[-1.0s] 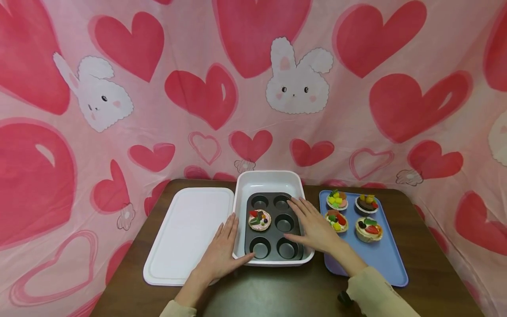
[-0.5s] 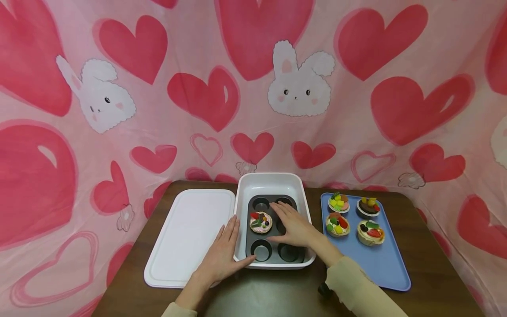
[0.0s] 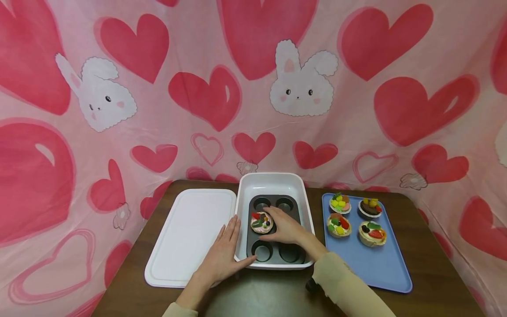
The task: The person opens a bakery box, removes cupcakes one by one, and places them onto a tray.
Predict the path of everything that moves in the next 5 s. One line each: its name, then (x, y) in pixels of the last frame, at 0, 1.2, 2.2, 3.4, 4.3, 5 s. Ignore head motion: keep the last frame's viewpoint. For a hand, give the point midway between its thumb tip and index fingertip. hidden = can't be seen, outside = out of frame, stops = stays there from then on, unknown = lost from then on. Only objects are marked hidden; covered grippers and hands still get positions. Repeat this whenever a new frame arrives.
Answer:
pink cupcake with strawberry and green leaves: (261, 222) (261, 219) (270, 211) (314, 221) (361, 253) (374, 262)
right hand: (261, 225) (261, 222) (270, 213) (315, 222) (365, 255) (379, 264)

